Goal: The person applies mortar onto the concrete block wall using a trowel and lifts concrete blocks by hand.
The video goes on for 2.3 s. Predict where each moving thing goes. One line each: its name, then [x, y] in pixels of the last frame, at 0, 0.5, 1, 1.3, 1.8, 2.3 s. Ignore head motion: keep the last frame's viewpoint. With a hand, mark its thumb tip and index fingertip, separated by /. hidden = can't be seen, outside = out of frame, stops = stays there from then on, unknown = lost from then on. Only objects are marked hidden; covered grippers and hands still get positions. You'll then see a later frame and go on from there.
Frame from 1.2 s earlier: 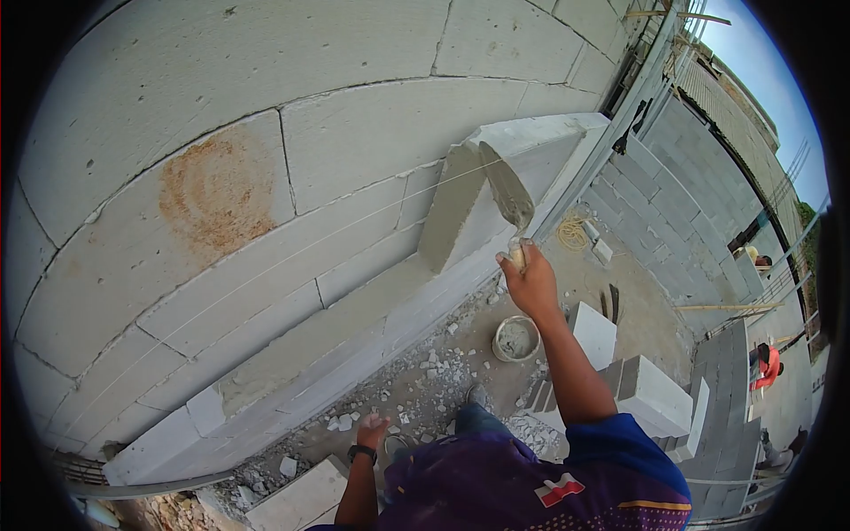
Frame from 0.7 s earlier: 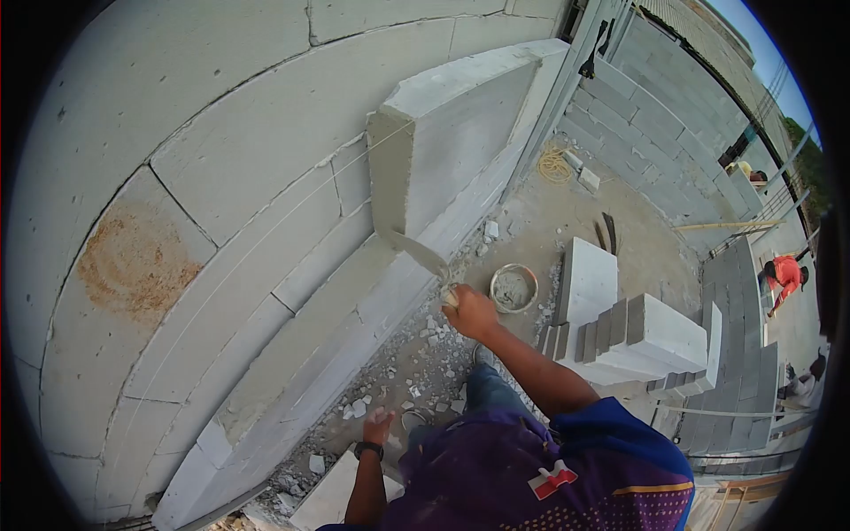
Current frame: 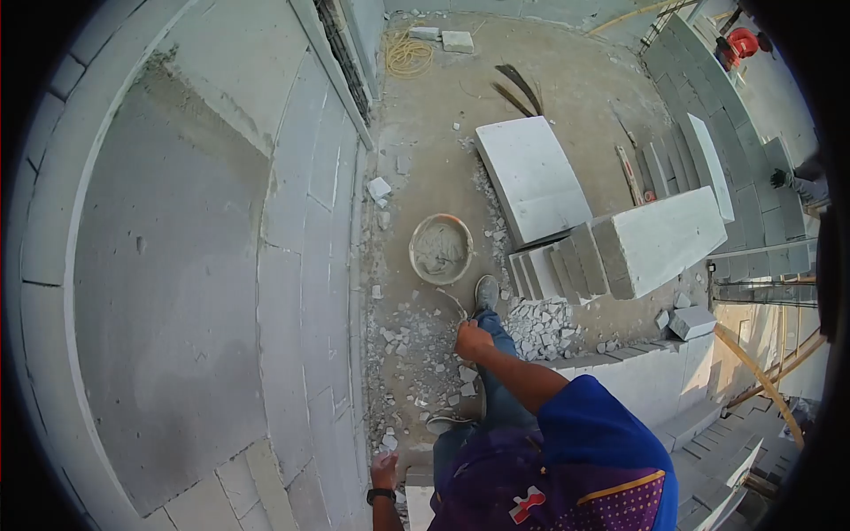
metal mortar trowel with wooden handle: [454, 305] [444, 267] stops
white rectangular concrete block: [534, 178] [534, 178] [534, 178] [536, 168] [541, 139] [553, 114]
left hand: [396, 455]/[389, 452] [482, 195]/[468, 198] [492, 128]/[481, 127] [500, 123]/[495, 135] [507, 101]/[493, 111] [536, 82]/[527, 90]
right hand: [459, 343]/[466, 330] [500, 205]/[504, 217] [541, 210]/[536, 223] [548, 232]/[538, 253] [560, 201]/[555, 225] [592, 177]/[589, 191]

